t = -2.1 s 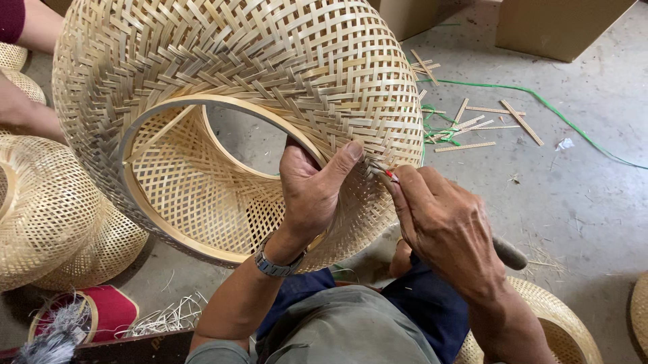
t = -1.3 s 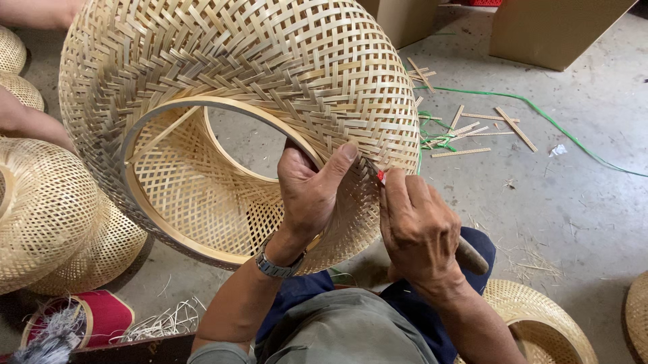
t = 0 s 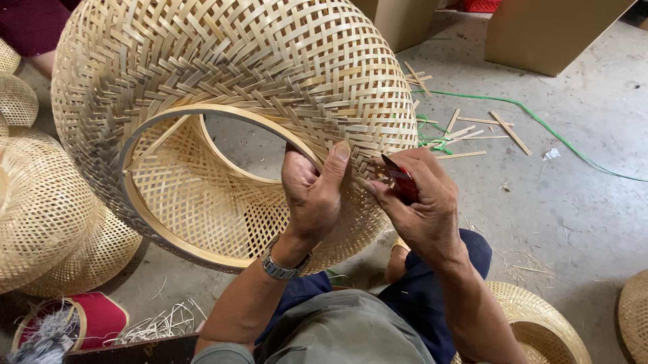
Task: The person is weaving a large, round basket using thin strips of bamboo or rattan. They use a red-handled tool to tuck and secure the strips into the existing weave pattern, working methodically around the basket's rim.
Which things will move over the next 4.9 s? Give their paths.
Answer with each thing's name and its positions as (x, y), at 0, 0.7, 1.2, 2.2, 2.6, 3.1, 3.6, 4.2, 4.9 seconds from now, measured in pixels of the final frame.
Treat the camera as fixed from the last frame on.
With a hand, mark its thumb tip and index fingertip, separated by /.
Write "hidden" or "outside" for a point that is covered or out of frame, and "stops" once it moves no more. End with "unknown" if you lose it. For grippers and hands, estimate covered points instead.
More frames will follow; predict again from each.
large round woven bamboo basket: (237, 94) (232, 95) (231, 100) (233, 97) (233, 100) (231, 102) (242, 97) (241, 59) (250, 78)
red-handled knife tool: (405, 184) (444, 207) (445, 213) (428, 205) (404, 188) (399, 187) (454, 177) (415, 201) (406, 214)
left hand: (343, 147)/(348, 144) (343, 147)/(344, 145) (349, 156)/(353, 163) (341, 148)/(348, 148) (344, 155)/(353, 164) (343, 159)/(351, 159) (334, 149)/(335, 166) (358, 132)/(358, 119) (325, 147)/(331, 148)
right hand: (368, 185)/(381, 163) (401, 183)/(405, 159) (387, 182)/(398, 183) (387, 187)/(402, 168) (360, 190)/(375, 159) (360, 188)/(377, 166) (413, 172)/(438, 135) (388, 184)/(408, 147) (373, 205)/(387, 177)

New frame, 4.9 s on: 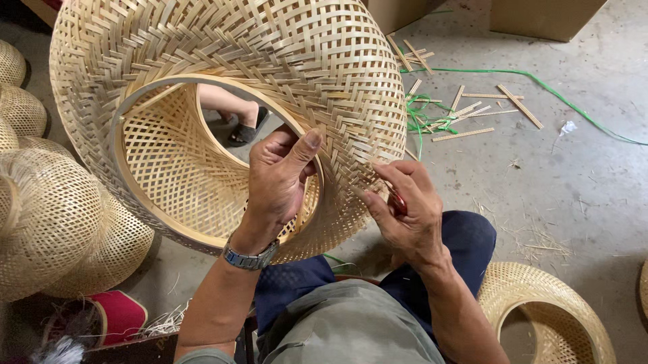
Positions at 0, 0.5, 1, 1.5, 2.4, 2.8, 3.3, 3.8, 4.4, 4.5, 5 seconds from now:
large round woven bamboo basket: (229, 68) (224, 78) (222, 70) (212, 78) (212, 80) (209, 82) (209, 83) (210, 85) (212, 89) (212, 89) (218, 87)
red-handled knife tool: (399, 202) (395, 203) (415, 193) (430, 207) (407, 189) (391, 182) (389, 180) (432, 207) (431, 205) (432, 205) (425, 206)
left hand: (311, 136)/(318, 138) (301, 146)/(308, 142) (332, 140)/(313, 117) (338, 144)/(318, 124) (336, 145)/(317, 129) (334, 146)/(317, 133) (331, 149)/(318, 136) (334, 148)/(322, 141) (339, 153)/(326, 141) (340, 153)/(327, 140) (337, 154)/(324, 150)
right hand: (366, 195)/(379, 165) (362, 200)/(378, 164) (398, 184)/(396, 151) (373, 178)/(380, 158) (368, 188)/(379, 160) (350, 184)/(364, 153) (350, 184)/(363, 157) (379, 179)/(382, 161) (371, 175)/(387, 181) (369, 176)/(389, 183) (373, 176)/(382, 171)

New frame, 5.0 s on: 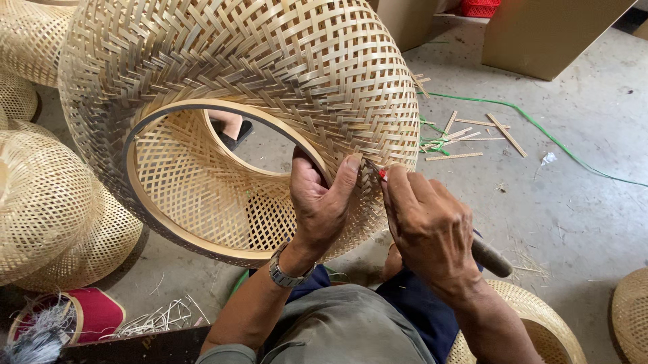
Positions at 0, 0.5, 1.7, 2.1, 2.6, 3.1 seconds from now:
red-handled knife tool: (435, 216) (415, 195) (409, 188) (445, 219) (444, 217) (430, 219)
left hand: (352, 162)/(338, 157) (351, 162)/(339, 151) (341, 149)/(336, 143) (348, 150)/(337, 158) (349, 153)/(339, 149) (352, 150)/(345, 149)
right hand: (385, 185)/(395, 181) (376, 195)/(386, 163) (376, 187)/(381, 165) (390, 186)/(396, 174) (389, 184)/(394, 172) (385, 184)/(394, 165)

